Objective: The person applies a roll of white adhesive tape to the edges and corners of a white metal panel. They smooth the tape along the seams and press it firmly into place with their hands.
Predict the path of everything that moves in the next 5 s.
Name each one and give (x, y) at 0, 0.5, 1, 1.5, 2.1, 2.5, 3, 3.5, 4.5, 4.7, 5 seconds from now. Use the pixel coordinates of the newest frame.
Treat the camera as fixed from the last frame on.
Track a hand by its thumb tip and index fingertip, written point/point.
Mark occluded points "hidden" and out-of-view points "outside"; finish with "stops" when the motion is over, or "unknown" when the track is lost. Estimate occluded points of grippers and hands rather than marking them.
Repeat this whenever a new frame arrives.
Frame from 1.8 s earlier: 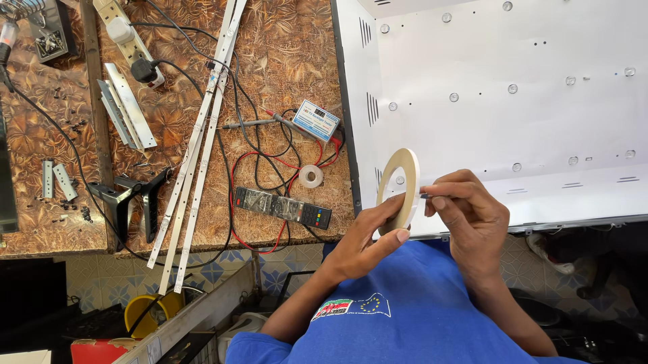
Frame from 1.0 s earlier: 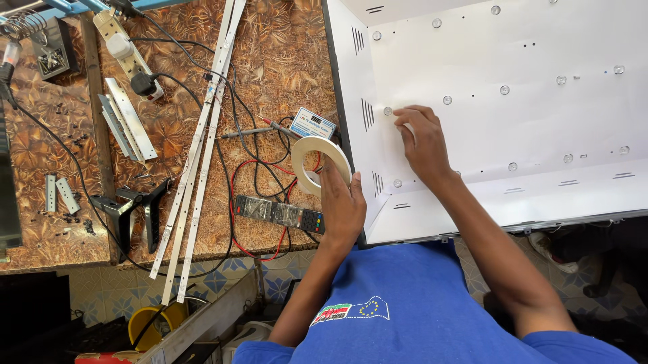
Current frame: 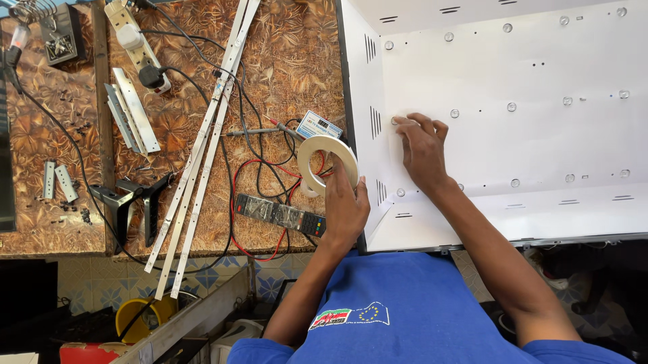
large roll of white adhesive tape: (327, 166) (317, 169) (310, 179) (315, 185) (320, 189) (327, 188) (331, 191) (331, 197) (319, 211) (324, 211) (329, 205)
white perforated reflector sheet: (511, 114) (511, 114) (511, 114) (511, 114) (511, 114) (511, 114) (511, 114) (511, 114) (511, 114) (511, 114) (484, 144)
left hand: (360, 179)/(336, 154) (350, 181)/(323, 154) (341, 191)/(309, 162) (344, 197)/(314, 167) (350, 203)/(318, 172) (364, 196)/(347, 169) (363, 189)/(352, 166) (359, 196)/(351, 173) (348, 213)/(341, 188) (355, 215)/(349, 191) (362, 216)/(360, 193)
right hand: (399, 133)/(396, 134) (393, 162)/(381, 151) (359, 178)/(364, 166) (375, 176)/(376, 168) (375, 212)/(377, 200) (373, 211)/(377, 202) (375, 211)/(379, 203) (401, 217)/(387, 211) (369, 244)/(368, 242) (373, 241)/(371, 241) (379, 241)/(376, 241)

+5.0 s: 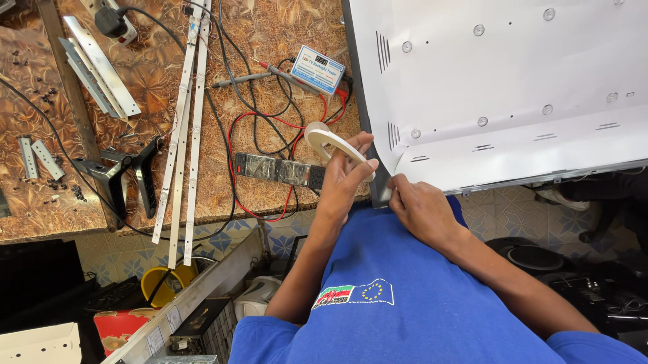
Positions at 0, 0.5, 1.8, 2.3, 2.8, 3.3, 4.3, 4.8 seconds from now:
large roll of white adhesive tape: (339, 153) (352, 146) (367, 147) (368, 142) (380, 149) (381, 144) (371, 128) (335, 139)
white perforated reflector sheet: (529, 56) (552, 40) (568, 28) (573, 31) (567, 17) (563, 9) (572, 12) (563, 18)
left hand: (379, 162)/(373, 137) (384, 150)/(380, 142) (403, 166)/(400, 158) (403, 168)/(399, 154) (420, 179)/(412, 156) (421, 173)/(415, 159) (411, 139)/(401, 136) (371, 152)/(369, 143)
right hand: (396, 188)/(393, 188) (399, 188)/(394, 183) (396, 136)/(396, 150) (413, 172)/(408, 165) (376, 90)/(389, 82) (416, 78)/(420, 83) (372, 46)/(354, 42) (393, 14)/outside

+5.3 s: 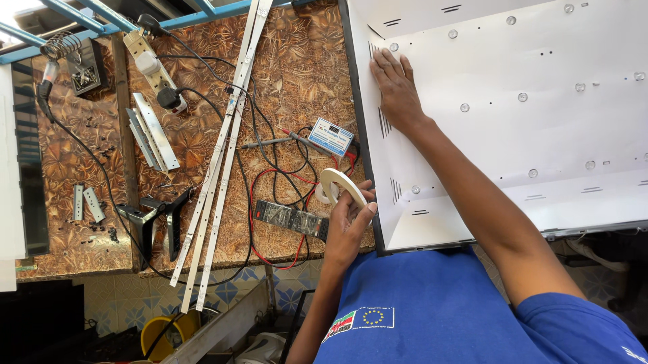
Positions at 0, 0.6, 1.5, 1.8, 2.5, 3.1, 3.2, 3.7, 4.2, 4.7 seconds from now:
large roll of white adhesive tape: (344, 192) (341, 187) (346, 190) (346, 191) (344, 192) (339, 191) (337, 190) (332, 209) (346, 218) (347, 217)
white perforated reflector sheet: (522, 105) (518, 107) (518, 115) (518, 115) (518, 115) (518, 115) (518, 115) (518, 115) (511, 122) (511, 125)
left hand: (373, 206)/(372, 198) (372, 200)/(371, 195) (375, 205)/(374, 199) (376, 207)/(376, 200) (376, 206)/(374, 200) (369, 204)/(368, 196) (367, 204)/(366, 194) (358, 214)/(358, 204) (374, 222)/(372, 217) (370, 217)/(370, 217)
right hand: (391, 85)/(370, 60) (397, 169)/(382, 149) (408, 220)/(388, 203) (409, 164)/(393, 146) (391, 144)/(378, 122) (397, 196)/(379, 177) (400, 202)/(383, 187) (383, 222)/(392, 216) (388, 233)/(390, 221) (402, 218)/(388, 209)

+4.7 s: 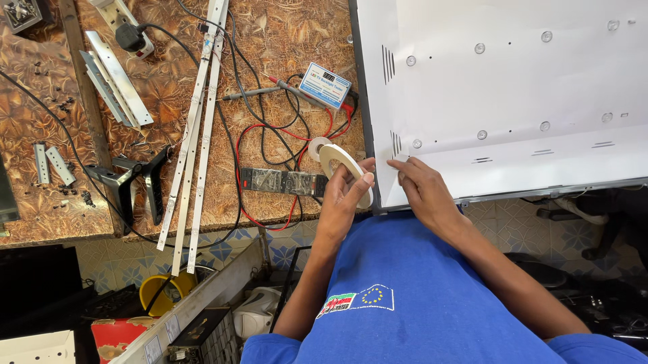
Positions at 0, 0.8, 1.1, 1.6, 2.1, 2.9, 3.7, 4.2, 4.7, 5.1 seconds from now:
large roll of white adhesive tape: (345, 174) (343, 181) (350, 181) (365, 154) (372, 93) (386, 83) (359, 48) (381, 4) outside outside
white perforated reflector sheet: (537, 65) (527, 73) (528, 71) (539, 61) (545, 44) (543, 37) (538, 49) (543, 43) stops
left hand: (372, 174)/(370, 174) (369, 183)/(366, 184) (379, 187)/(376, 184) (395, 168)/(391, 165) (421, 91)/(410, 92) (432, 84)/(414, 91) (391, 56)/(399, 52) outside outside outside
right hand: (405, 175)/(389, 166) (387, 203)/(386, 199) (392, 195)/(389, 194) (404, 193)/(411, 194) (426, 188)/(431, 189) outside/(363, 2) (371, 39)/(376, 41) outside/(405, 11) (366, 26)/(373, 9) (387, 18)/(385, 21)

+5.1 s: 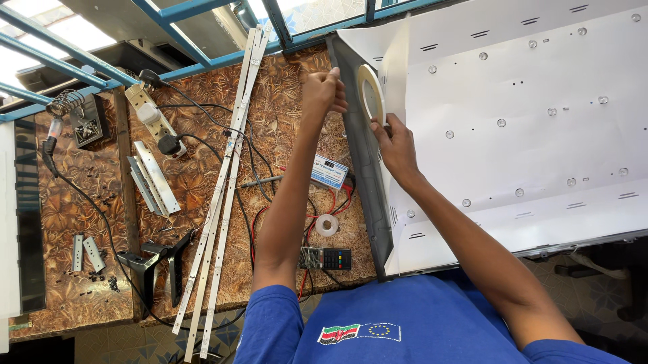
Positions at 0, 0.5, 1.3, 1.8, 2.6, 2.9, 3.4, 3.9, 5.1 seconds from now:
left hand: (337, 69)/(343, 87) (364, 60)/(365, 74) (362, 73)/(362, 76) (350, 57)/(353, 54) (353, 51)/(355, 36) (352, 51)/(361, 35) (353, 55)/(370, 42) (342, 52)/(361, 51) (350, 44)/(360, 35)
right hand: (373, 124)/(372, 125) (385, 126)/(380, 126) (382, 126)/(380, 128) (378, 127)/(380, 123) (384, 115)/(389, 128) (378, 109)/(389, 118) (370, 112)/(381, 122) (358, 113)/(364, 112) (359, 90)/(373, 96)

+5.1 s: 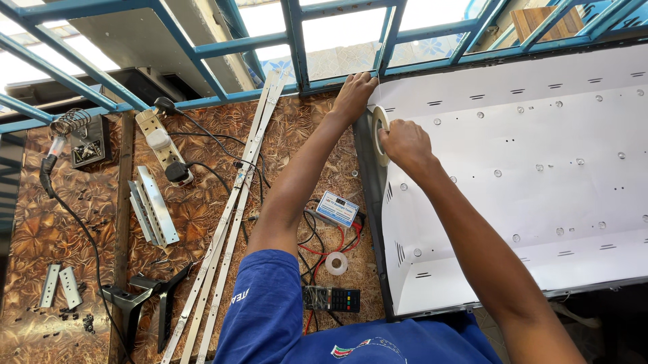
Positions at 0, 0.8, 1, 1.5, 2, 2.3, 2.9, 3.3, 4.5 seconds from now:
large roll of white adhesive tape: (381, 135) (371, 147) (373, 148) (375, 149) (375, 148) (372, 151) (372, 151) (372, 151) (409, 130)
white perforated reflector sheet: (500, 181) (500, 181) (504, 179) (507, 180) (507, 180) (505, 178) (503, 178) (501, 176) (515, 157)
left hand: (367, 90)/(377, 83) (376, 96)/(376, 85) (382, 102)/(383, 84) (383, 99)/(378, 91) (377, 104)/(374, 91) (379, 101)/(377, 89) (376, 100)/(376, 90) (375, 98)/(376, 90) (371, 89)/(376, 82)
right hand: (384, 130)/(394, 136) (389, 165)/(393, 165) (416, 167)/(413, 171) (380, 123)/(389, 109) (381, 122)/(377, 107) (386, 120)/(386, 107) (387, 111)/(383, 99) (403, 97)/(395, 97) (406, 143)/(397, 156)

